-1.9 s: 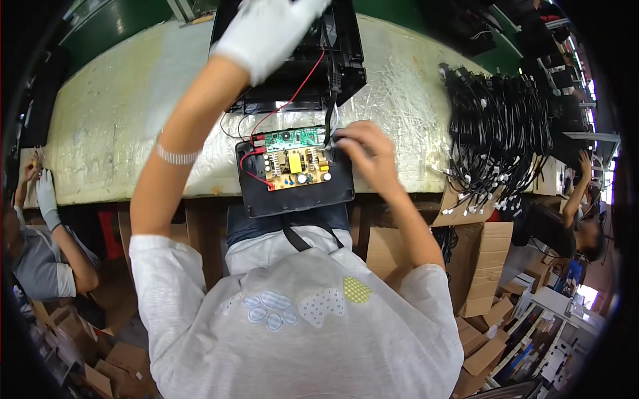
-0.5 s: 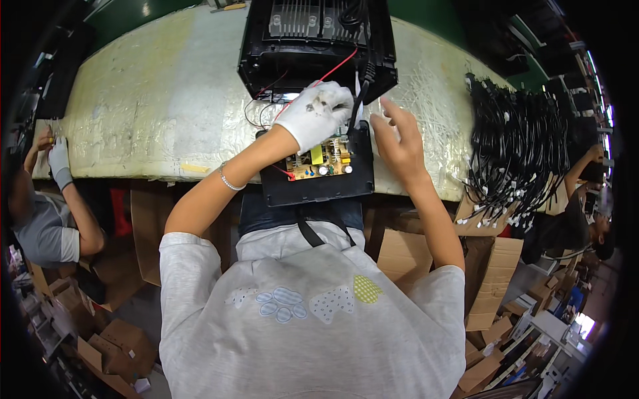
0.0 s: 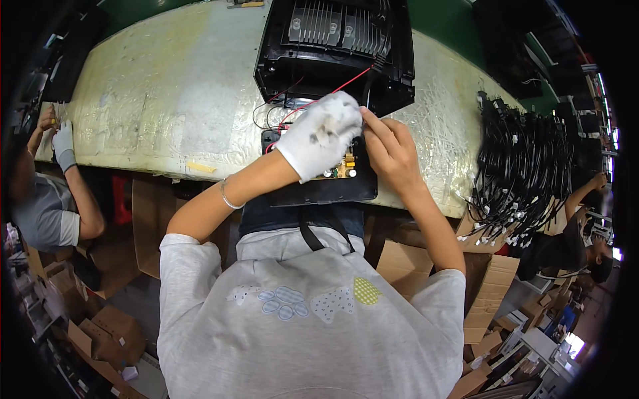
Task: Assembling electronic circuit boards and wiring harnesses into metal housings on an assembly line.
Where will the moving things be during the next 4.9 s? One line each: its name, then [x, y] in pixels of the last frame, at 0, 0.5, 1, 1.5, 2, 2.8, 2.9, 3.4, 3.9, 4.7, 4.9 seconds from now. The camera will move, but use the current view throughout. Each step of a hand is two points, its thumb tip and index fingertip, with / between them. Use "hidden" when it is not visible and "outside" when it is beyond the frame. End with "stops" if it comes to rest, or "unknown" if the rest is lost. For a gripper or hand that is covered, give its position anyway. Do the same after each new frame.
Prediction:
black cover with circuit board: [329, 175] [329, 175] [329, 175] [329, 175] [329, 175] [329, 175] [325, 165] [336, 175] [350, 174] [353, 156] [354, 155]
white zip tie: [360, 110] [381, 131] [378, 129] [384, 126] [386, 126] hidden hidden hidden hidden hidden hidden
left hand: [353, 131]/[354, 127] [358, 136]/[379, 127] [354, 143]/[372, 127] [358, 133]/[381, 126] [365, 125]/[372, 114] [333, 204]/[323, 164] [296, 213]/[298, 191] [305, 212]/[305, 198] [310, 204]/[317, 194] [320, 150]/[315, 124] [321, 146]/[315, 119]
right hand: [370, 137]/[369, 131] [379, 137]/[382, 128] [380, 137]/[382, 129] [381, 134]/[380, 127] [397, 133]/[396, 131] [397, 138]/[405, 122] [377, 140]/[370, 123] [310, 109]/[299, 100] [316, 113]/[309, 102] [362, 109]/[339, 83] [355, 121]/[343, 109]

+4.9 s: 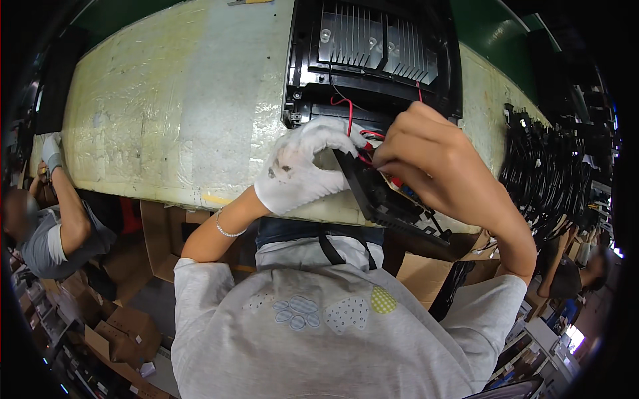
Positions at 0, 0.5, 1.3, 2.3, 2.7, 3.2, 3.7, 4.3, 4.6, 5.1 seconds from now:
black housing with heat sink: [374, 60] [374, 60] [374, 60] [374, 60] [374, 60] [374, 60] [424, 21] outside stops
black cover with circuit board: [389, 195] [389, 200] [385, 197] [381, 202] [400, 226] [525, 131] outside hidden hidden hidden
left hand: [353, 181]/[348, 152] [353, 187]/[349, 165] [355, 180]/[351, 154] [347, 184]/[350, 159] [337, 188]/[327, 170] [350, 75]/outside outside [371, 13]/outside [362, 68]/[348, 37] [363, 60]/[351, 33]
right hand: [397, 167]/[388, 157] [393, 160]/[378, 147] [396, 165]/[381, 152] [396, 145]/[399, 122] [449, 219]/[482, 212] [463, 4]/[454, 3] [446, 60]/[444, 65] [498, 19]/[511, 6] unknown

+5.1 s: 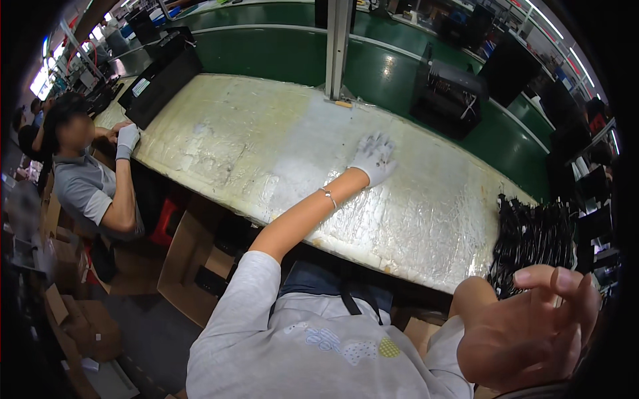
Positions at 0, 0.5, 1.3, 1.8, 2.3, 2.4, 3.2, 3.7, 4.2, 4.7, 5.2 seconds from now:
black housing with heat sink: [162, 86] [162, 86] [162, 86] [162, 86] [162, 86] [162, 86] [295, 192] [403, 163] stops
black cover with circuit board: hidden hidden hidden [143, 80] [143, 80] [143, 80] [293, 174] [406, 134] [379, 257] [372, 245] [372, 245]
left hand: [393, 162]/[388, 143] [394, 158]/[386, 136] [392, 145]/[387, 128] [392, 141]/[389, 129] [244, 123]/[244, 103] [217, 124]/[217, 113] [273, 179]/[263, 152] [382, 116]/[358, 98] [317, 253]/[327, 251] [318, 276]/[329, 236] [330, 261]/[335, 227]
right hand: [503, 323]/[579, 343] [412, 159]/[424, 135] [388, 167]/[395, 150] unknown

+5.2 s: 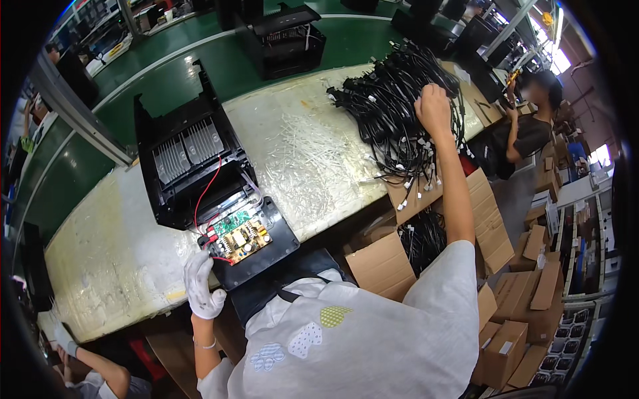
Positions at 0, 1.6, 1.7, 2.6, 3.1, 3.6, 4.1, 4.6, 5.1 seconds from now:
black power cord: hidden [161, 179] [173, 171] [197, 142] [204, 144] stops
white zip tie: hidden hidden hidden hidden hidden [264, 188] [267, 190] [266, 188] [245, 190]
left hand: [228, 290]/[210, 258] [99, 148]/[118, 144] [111, 147]/[131, 144] [172, 112]/[171, 120] [235, 210]/[233, 204] [264, 198]/[267, 191] [252, 195]/[251, 195] [249, 191]/[248, 191] [246, 206]/[245, 206]
right hand: [422, 99]/[426, 93] [272, 238]/[268, 232] [267, 216]/[267, 210] [272, 202]/[270, 198] [285, 171]/[279, 168] [275, 181]/[277, 182] [277, 193]/[273, 191] [277, 187]/[276, 182] [263, 195]/[257, 192]

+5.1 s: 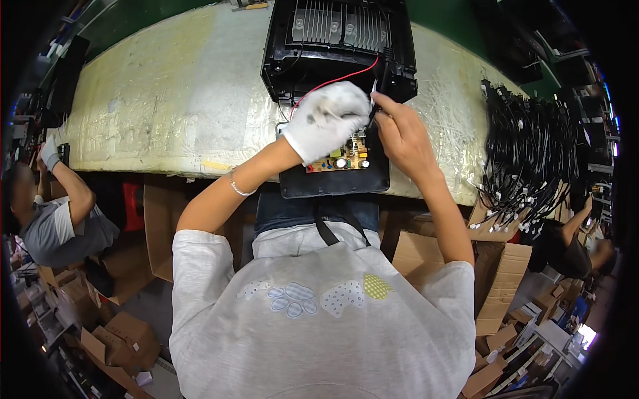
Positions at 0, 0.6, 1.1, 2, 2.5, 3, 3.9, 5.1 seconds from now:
black cover with circuit board: [335, 162] [335, 162] [335, 162] [335, 162] [339, 154] [346, 171] [342, 147] [343, 136]
white zip tie: [371, 105] [390, 119] [391, 124] [388, 117] hidden hidden hidden hidden
left hand: [364, 122]/[362, 120] [365, 132]/[384, 121] [365, 130]/[386, 119] [387, 119]/[363, 106] [301, 201]/[301, 186] [321, 218]/[330, 216] [320, 158]/[313, 125] [316, 141]/[310, 115]
right hand: [383, 123]/[382, 116] [392, 129]/[393, 121] [391, 127]/[392, 121] [396, 119]/[395, 120] [387, 132]/[387, 116] [326, 127]/[313, 126] [341, 107]/[326, 91] [337, 96]/[326, 84]

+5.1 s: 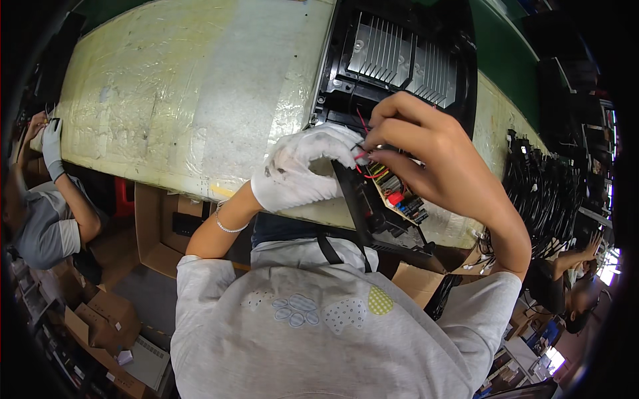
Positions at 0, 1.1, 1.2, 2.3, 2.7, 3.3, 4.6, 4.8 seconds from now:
black housing with heat sink: [399, 68] [399, 68] [399, 68] [399, 68] [399, 68] [395, 113] outside outside
black cover with circuit board: [387, 207] [385, 210] [386, 211] [386, 220] [431, 95] [434, 57] outside outside
left hand: [350, 191]/[351, 165] [347, 187]/[350, 158] [348, 185]/[351, 159] [346, 180]/[348, 159] [375, 28]/outside [392, 101]/[382, 14] [356, 30]/[356, 13] [356, 30]/[352, 12]
right hand: [388, 156]/[381, 141] [386, 168]/[374, 154] [393, 181]/[382, 166] [410, 228]/[441, 212] [516, 87]/[519, 80] [426, 162]/[429, 118] [374, 41]/[386, 27] [370, 39]/[381, 28]

